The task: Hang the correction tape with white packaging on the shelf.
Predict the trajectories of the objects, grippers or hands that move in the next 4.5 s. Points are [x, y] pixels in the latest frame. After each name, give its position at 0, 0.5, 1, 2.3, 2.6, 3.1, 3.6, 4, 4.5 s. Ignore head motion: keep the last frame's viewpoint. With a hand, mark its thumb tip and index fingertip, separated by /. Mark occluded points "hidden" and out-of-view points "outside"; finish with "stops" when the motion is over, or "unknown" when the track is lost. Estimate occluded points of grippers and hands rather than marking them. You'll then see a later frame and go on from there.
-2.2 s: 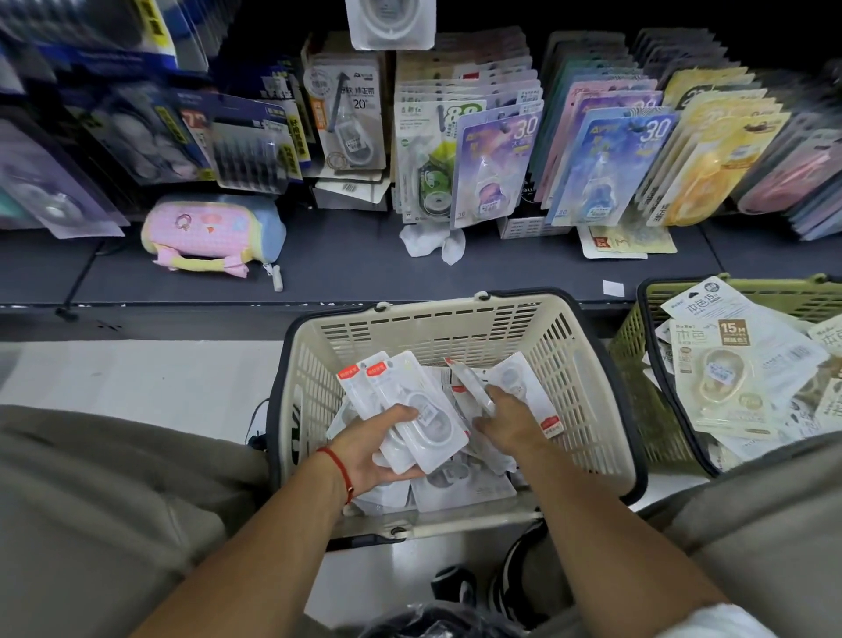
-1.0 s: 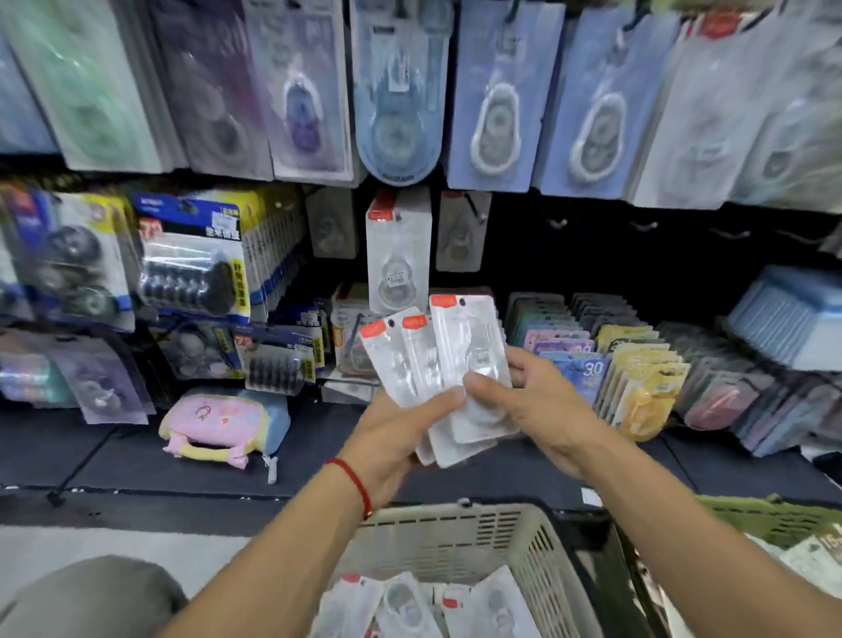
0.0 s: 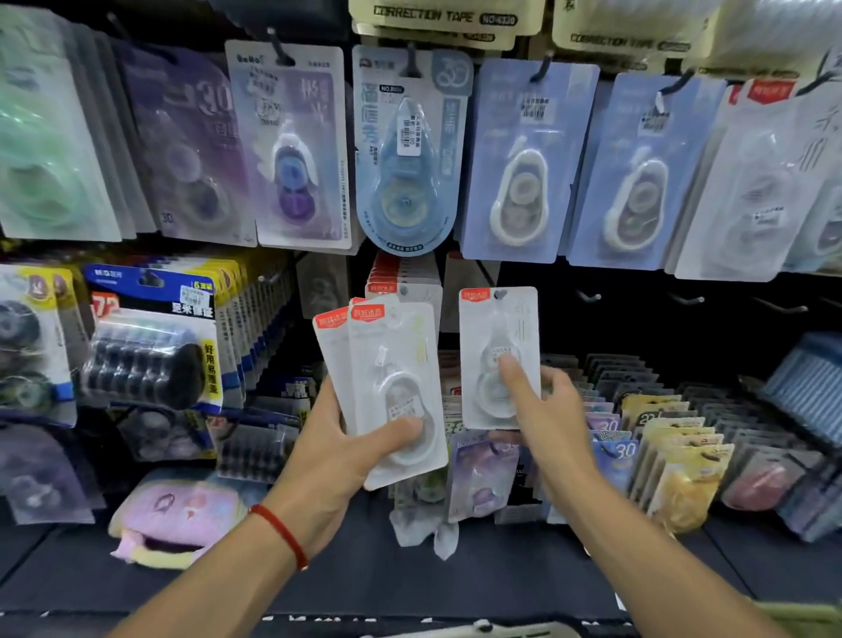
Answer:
white correction tape pack: [500, 357] [484, 337] [484, 337] hidden hidden hidden hidden hidden hidden
white correction tape pack: [399, 391] [408, 403] [506, 366] [497, 310] hidden hidden hidden hidden hidden
white correction tape pack: [337, 368] [349, 390] [372, 396] [467, 391] [502, 364] [490, 331] hidden hidden hidden
white correction tape pack: hidden hidden [410, 352] [390, 392] [388, 390] [407, 384] [494, 366] [511, 360] [509, 359]
left hand: [422, 433]/[395, 360] [429, 433]/[402, 379] [409, 432]/[387, 382] [403, 414]/[399, 389] [391, 412]/[393, 390] [407, 426]/[406, 390] [433, 460]/[436, 410] [446, 478]/[451, 407] [435, 471]/[448, 411]
right hand: [507, 353]/[517, 365] [426, 439]/[429, 424] [511, 396]/[521, 398] [482, 421]/[487, 405] [511, 390]/[521, 379] [503, 393]/[512, 381] [508, 401]/[506, 391] [524, 390]/[520, 381] [525, 387]/[520, 380]

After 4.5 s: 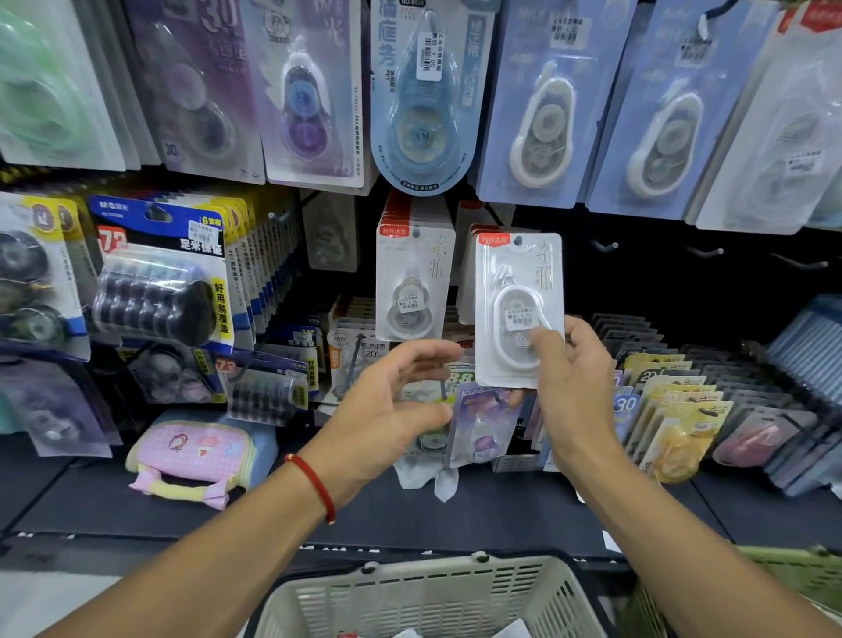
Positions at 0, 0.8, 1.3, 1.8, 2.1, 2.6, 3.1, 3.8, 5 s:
white correction tape pack: [518, 309] [491, 261] [483, 286] stops
left hand: [444, 409]/[459, 352] [425, 377]/[441, 294] [422, 410]/[444, 359] outside outside outside outside outside outside
right hand: [535, 334]/[530, 327] [478, 324]/[479, 269] [497, 332]/[491, 292] outside outside outside outside outside outside

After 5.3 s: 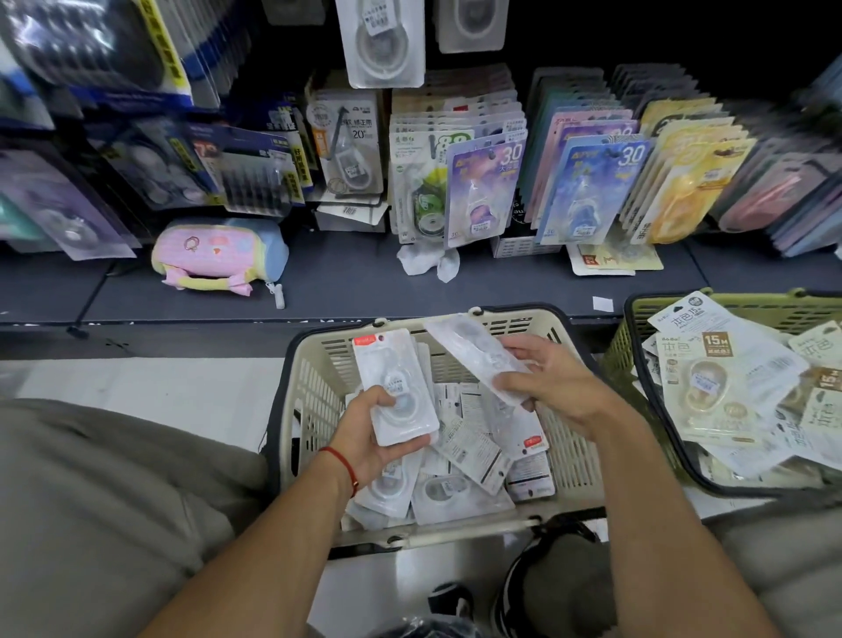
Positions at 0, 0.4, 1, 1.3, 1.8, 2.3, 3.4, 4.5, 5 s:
white correction tape pack: [479, 358] [474, 337] [448, 135] [485, 42] outside outside outside hidden hidden
white correction tape pack: [395, 385] [395, 291] [394, 149] [394, 56] [338, 9] [345, 15] outside outside hidden
white correction tape pack: hidden hidden hidden hidden hidden hidden outside [356, 19] [376, 48]
left hand: [401, 405]/[408, 389] [403, 307]/[442, 312] [453, 181]/[471, 138] [447, 93]/[440, 70] [387, 57]/[350, 10] [395, 64]/[358, 10] [389, 82]/[368, 42] [407, 90]/[379, 44] [376, 90]/[370, 45]
right hand: [489, 389]/[491, 348] [504, 343]/[467, 298] [487, 104]/[524, 85] [490, 52]/[486, 70] outside outside/[515, 22] [541, 10]/[538, 16] [418, 84]/[431, 76] [512, 23]/[525, 9]

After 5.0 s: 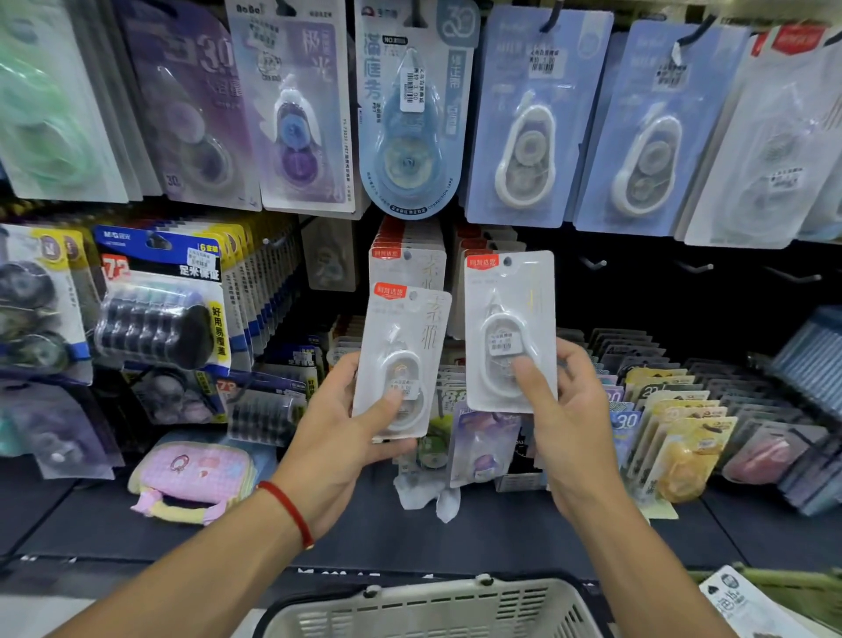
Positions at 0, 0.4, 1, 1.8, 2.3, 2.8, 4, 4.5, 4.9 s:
white correction tape pack: [510, 332] [514, 329] [482, 289] [469, 245] [469, 245] hidden hidden hidden hidden
white correction tape pack: [401, 359] [397, 361] [392, 356] [495, 332] [498, 325] [484, 328] stops
left hand: [398, 392]/[396, 358] [396, 393]/[392, 357] [392, 386]/[390, 352] [456, 451]/[450, 358] [453, 451]/[457, 363] [380, 585]/[403, 555] outside outside outside
right hand: [517, 357]/[526, 343] [531, 341]/[535, 342] [490, 324]/[499, 332] [505, 354]/[506, 351] [513, 335]/[506, 326] [472, 475]/[463, 478] outside outside outside

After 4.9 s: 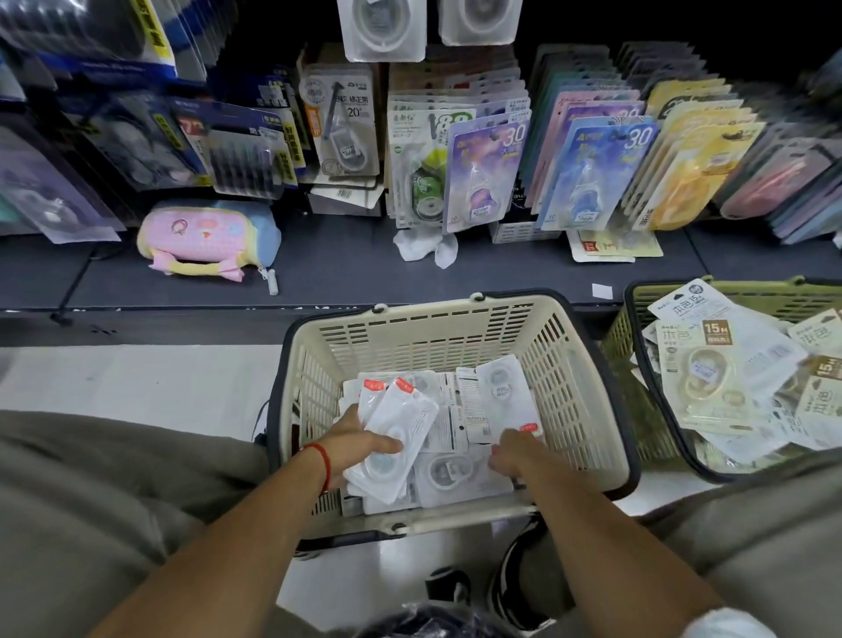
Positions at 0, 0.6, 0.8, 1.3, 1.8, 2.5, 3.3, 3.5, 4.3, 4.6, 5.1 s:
white correction tape pack: [508, 399] [494, 391] [475, 333] [468, 106] outside outside outside hidden hidden hidden hidden
white correction tape pack: [396, 437] [389, 384] [412, 335] [406, 65] outside outside outside outside outside stops
white correction tape pack: [370, 414] [356, 373] [386, 327] [384, 92] [318, 20] [301, 9] [385, 85] [378, 87] [373, 86] [374, 82] [486, 2]
left hand: [402, 451]/[388, 415] [389, 393]/[389, 367] [414, 346]/[417, 313] [466, 80]/[459, 76] [393, 16]/outside [381, 12]/outside [405, 68]/[379, 7] [404, 74]/[367, 9] [392, 74]/[357, 3] [400, 74]/[357, 5] [393, 99]/[363, 13]
right hand: [492, 458]/[503, 450] [496, 347]/[492, 350] [484, 269]/[479, 275] [486, 69]/[496, 75] outside outside [488, 7]/[494, 2] outside [473, 58]/outside [460, 46]/[460, 16] outside

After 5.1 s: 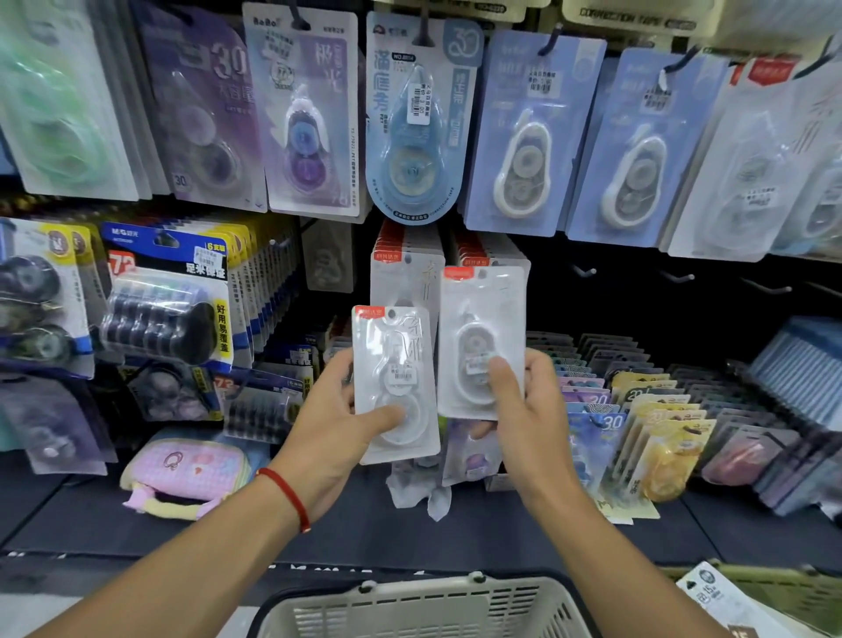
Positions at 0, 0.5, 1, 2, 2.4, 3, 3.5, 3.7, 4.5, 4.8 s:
beige shopping basket: [424, 609] [424, 609] [424, 609] [424, 609] [424, 609] outside outside outside outside outside
white correction tape pack: [482, 342] [502, 333] [485, 318] [485, 318] [485, 318] [485, 318] [485, 318] hidden hidden hidden
white correction tape pack: [395, 383] [390, 378] [438, 374] [575, 331] [550, 320] [550, 320] hidden hidden hidden hidden
left hand: [408, 418]/[391, 355] [400, 410]/[382, 350] [442, 412]/[423, 353] [483, 415]/[505, 363] [353, 584]/[358, 532] outside/[302, 598] outside/[396, 580] outside/[424, 579] outside outside
right hand: [498, 355]/[497, 358] [523, 337]/[517, 339] [454, 410]/[456, 392] [593, 354]/[589, 340] [573, 560]/[578, 549] outside/[659, 631] outside outside/[763, 631] outside outside

